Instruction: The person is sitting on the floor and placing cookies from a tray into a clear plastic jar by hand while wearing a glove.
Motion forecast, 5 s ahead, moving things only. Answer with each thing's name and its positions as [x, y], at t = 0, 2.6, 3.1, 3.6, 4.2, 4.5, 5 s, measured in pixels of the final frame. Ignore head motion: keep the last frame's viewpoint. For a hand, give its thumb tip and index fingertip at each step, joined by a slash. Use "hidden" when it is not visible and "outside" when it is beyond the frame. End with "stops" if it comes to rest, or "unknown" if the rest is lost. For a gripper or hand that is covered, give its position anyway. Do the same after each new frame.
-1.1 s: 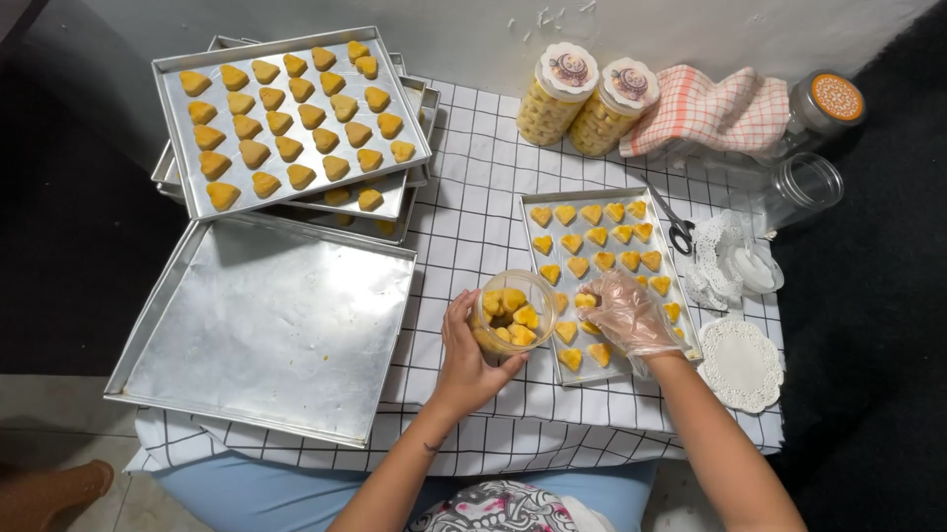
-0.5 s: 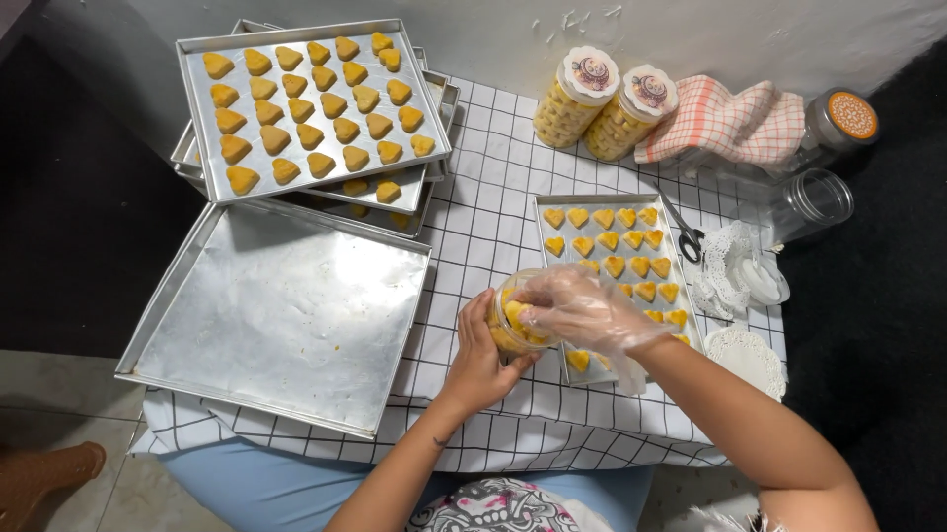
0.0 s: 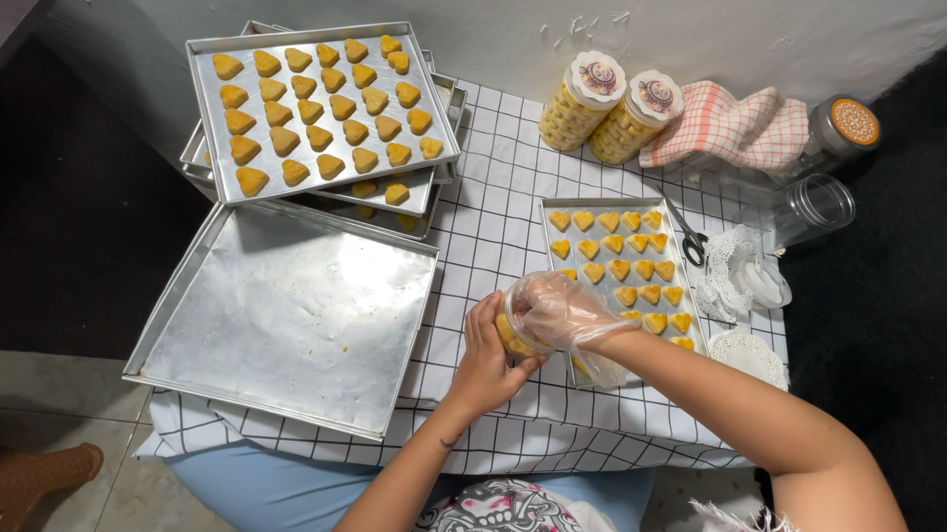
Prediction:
heart-shaped yellow cookie: [579, 305] [579, 305] [579, 305] [579, 305] [583, 308] [604, 282] hidden
right hand: [525, 315]/[524, 314] [547, 328]/[547, 323] [538, 329]/[546, 329] [591, 298]/[594, 299] [581, 319]/[584, 313] [588, 296]/[587, 275] [512, 321]/[513, 317]

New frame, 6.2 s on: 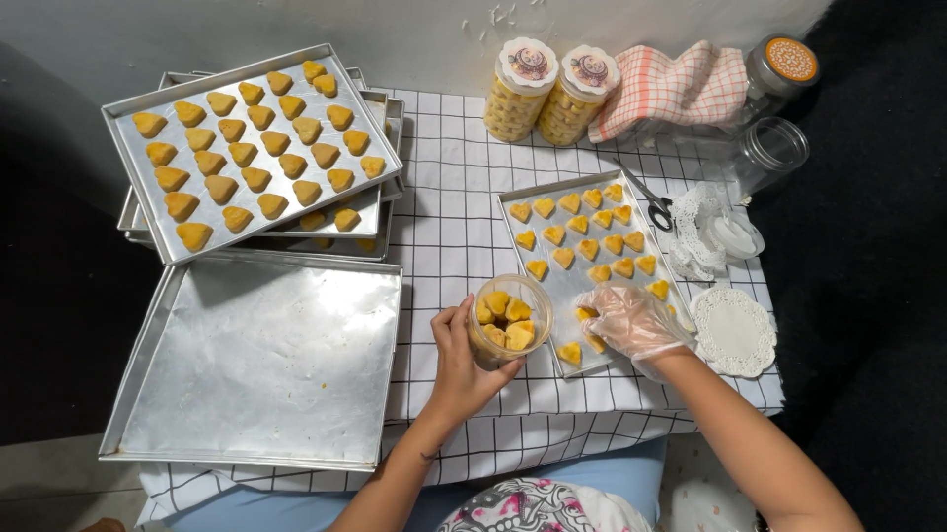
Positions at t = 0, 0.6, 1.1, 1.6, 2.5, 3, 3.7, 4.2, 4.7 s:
heart-shaped yellow cookie: [586, 313] [540, 296] [487, 321] hidden hidden hidden hidden hidden hidden
heart-shaped yellow cookie: [570, 353] [570, 353] [570, 353] [570, 353] [570, 353] [569, 357] [529, 302] hidden hidden
right hand: [588, 325]/[584, 308] [537, 295]/[541, 291] [477, 314]/[482, 319] [503, 334]/[503, 328] [544, 293]/[564, 316] [579, 364]/[571, 350] [524, 312]/[520, 293] [488, 330]/[492, 325] [500, 334]/[500, 324]

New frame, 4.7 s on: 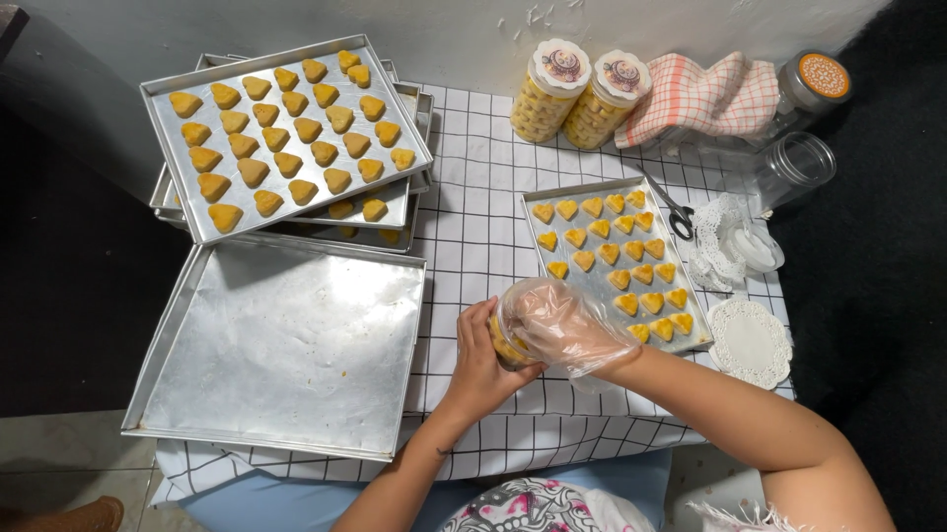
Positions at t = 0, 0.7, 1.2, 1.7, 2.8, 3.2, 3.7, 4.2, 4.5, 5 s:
heart-shaped yellow cookie: [616, 344] [616, 344] [616, 344] [616, 344] [616, 344] [616, 344] [616, 344] [616, 344] [609, 350] [565, 312]
right hand: [518, 333]/[517, 323] [560, 298]/[561, 302] [635, 313]/[632, 299] [618, 323]/[623, 305] [506, 337]/[511, 321] [504, 330]/[518, 317] [627, 302]/[632, 300] [616, 359]/[621, 347] [604, 359]/[609, 349] [562, 319]/[563, 298]

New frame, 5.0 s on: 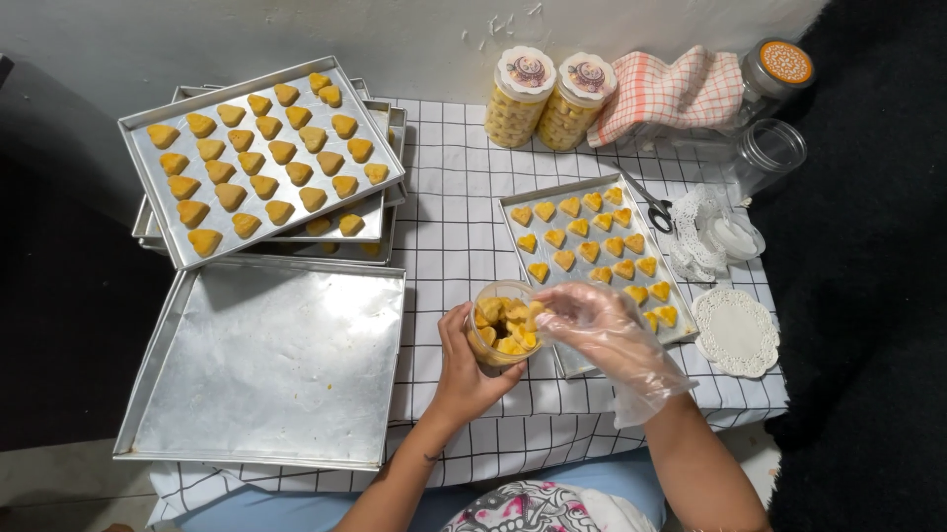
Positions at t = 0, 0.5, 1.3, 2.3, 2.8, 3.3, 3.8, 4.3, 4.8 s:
heart-shaped yellow cookie: [617, 330] [617, 330] [617, 330] [623, 328] [597, 309] [492, 335] hidden hidden hidden
right hand: [532, 318]/[534, 298] [479, 313]/[481, 312] [498, 321]/[510, 320] [613, 344]/[619, 337] [587, 320]/[584, 305] [491, 337]/[490, 331] [492, 334]/[501, 330] [644, 302]/[647, 294] [631, 310]/[639, 295]

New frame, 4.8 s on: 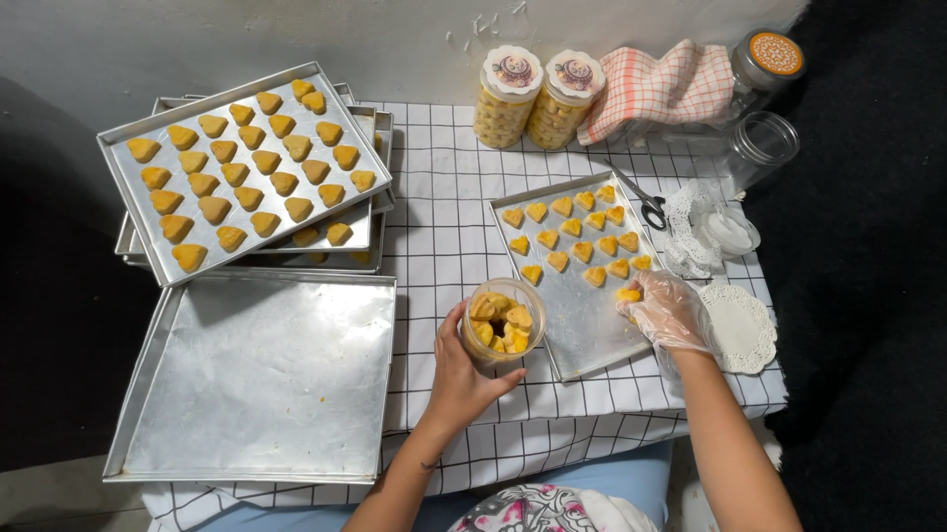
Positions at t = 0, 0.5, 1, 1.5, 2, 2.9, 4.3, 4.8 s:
heart-shaped yellow cookie: [629, 294] [548, 305] hidden hidden hidden hidden hidden hidden
heart-shaped yellow cookie: [595, 275] [595, 275] [595, 275] [595, 275] [595, 275] [567, 277] hidden hidden
right hand: [625, 310]/[633, 294] [542, 312]/[535, 294] [513, 345]/[505, 338] [493, 342]/[497, 337] [592, 274]/[600, 271] [562, 292]/[556, 275] [497, 347]/[488, 339] [571, 301]/[575, 312]

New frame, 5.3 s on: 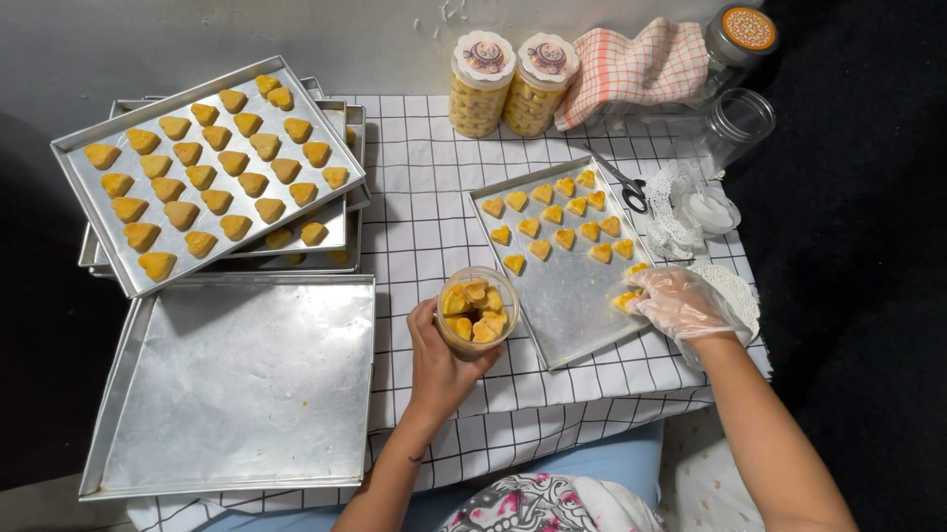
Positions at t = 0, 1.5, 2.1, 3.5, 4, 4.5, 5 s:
right hand: [629, 304]/[627, 286] [482, 332]/[485, 325] [483, 313]/[482, 318] [448, 326]/[446, 316] [464, 339]/[460, 321] [474, 341]/[472, 322] [482, 340]/[482, 313]

